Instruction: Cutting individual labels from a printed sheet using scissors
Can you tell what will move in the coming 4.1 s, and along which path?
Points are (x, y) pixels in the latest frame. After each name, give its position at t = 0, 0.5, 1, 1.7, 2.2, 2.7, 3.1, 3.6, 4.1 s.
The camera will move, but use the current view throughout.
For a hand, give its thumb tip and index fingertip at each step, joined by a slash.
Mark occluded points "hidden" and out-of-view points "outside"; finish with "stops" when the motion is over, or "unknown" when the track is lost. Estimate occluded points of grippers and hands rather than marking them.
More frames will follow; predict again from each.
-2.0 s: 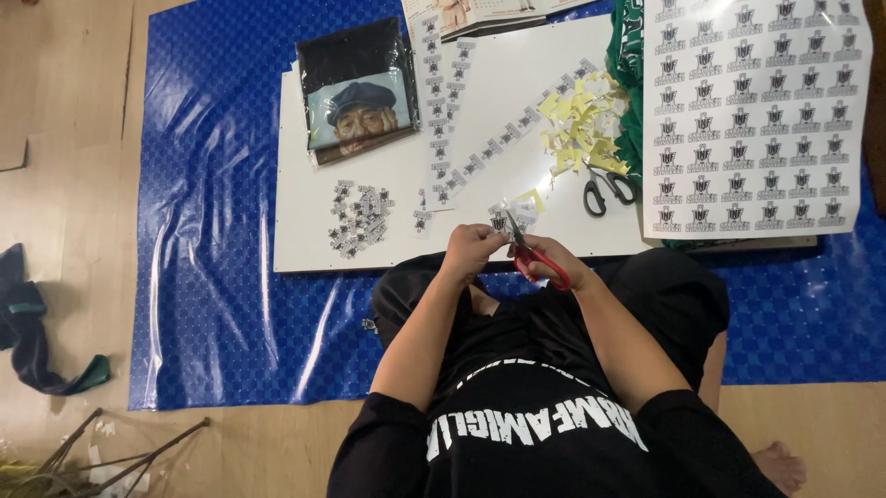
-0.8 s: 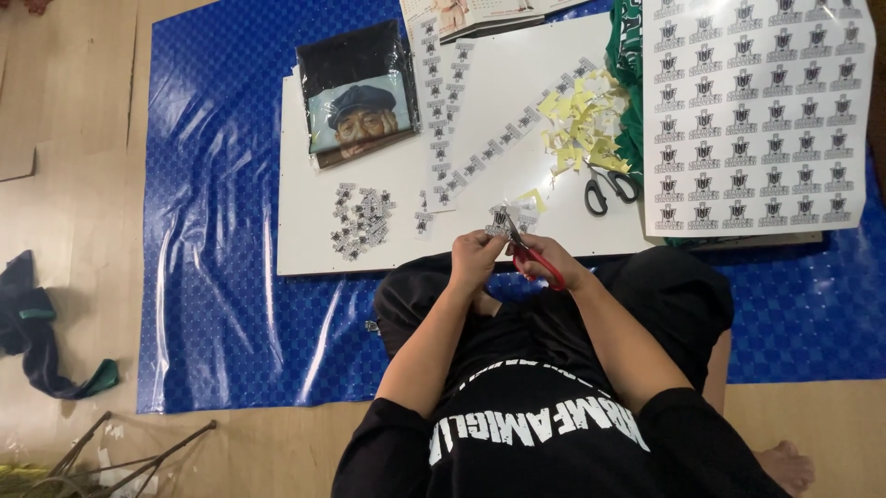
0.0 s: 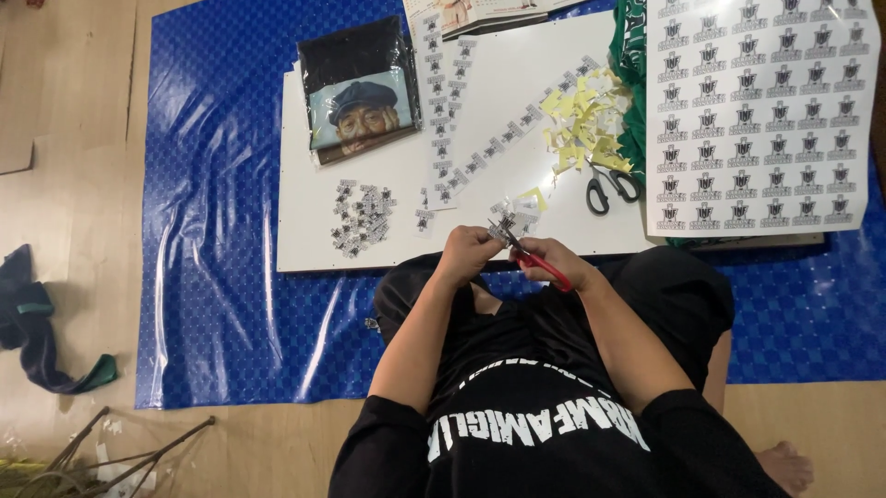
left hand: (497, 244)/(491, 253) (500, 248)/(493, 255) (501, 247)/(495, 254) (521, 240)/(521, 245) (506, 247)/(495, 257) (506, 251)/(489, 261) (503, 253)/(492, 259) (505, 253)/(494, 259) (509, 247)/(504, 253)

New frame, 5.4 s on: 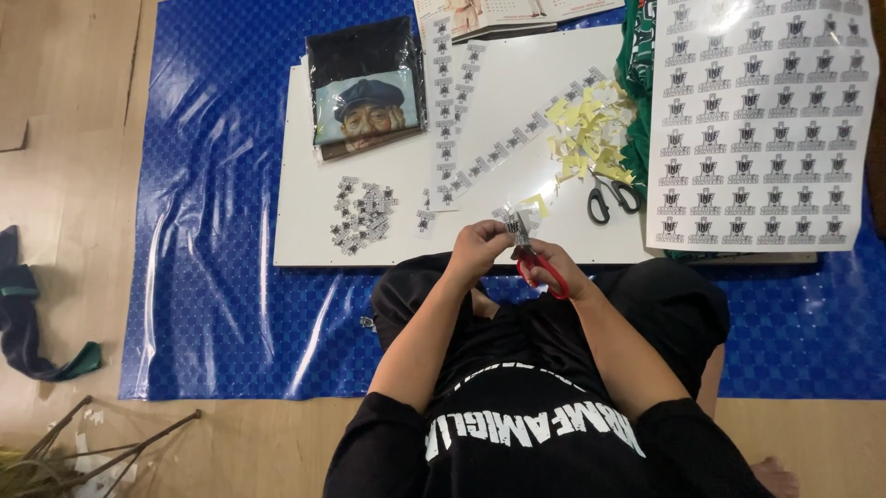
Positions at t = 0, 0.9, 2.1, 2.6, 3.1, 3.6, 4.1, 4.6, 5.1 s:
right hand: (527, 273)/(509, 247) (520, 273)/(506, 252) (518, 271)/(511, 262) (518, 274)/(509, 262) (522, 269)/(511, 259) (525, 270)/(507, 256) (525, 269)/(509, 256) (524, 266)/(511, 259) (524, 268)/(515, 267)

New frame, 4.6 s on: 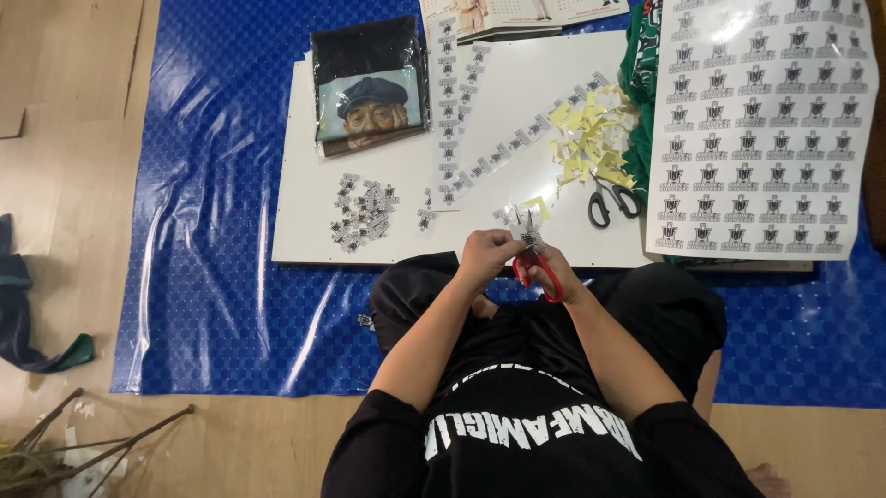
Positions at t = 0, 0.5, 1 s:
left hand: (521, 246)/(519, 253) (520, 246)/(517, 249) (512, 236)/(514, 236)

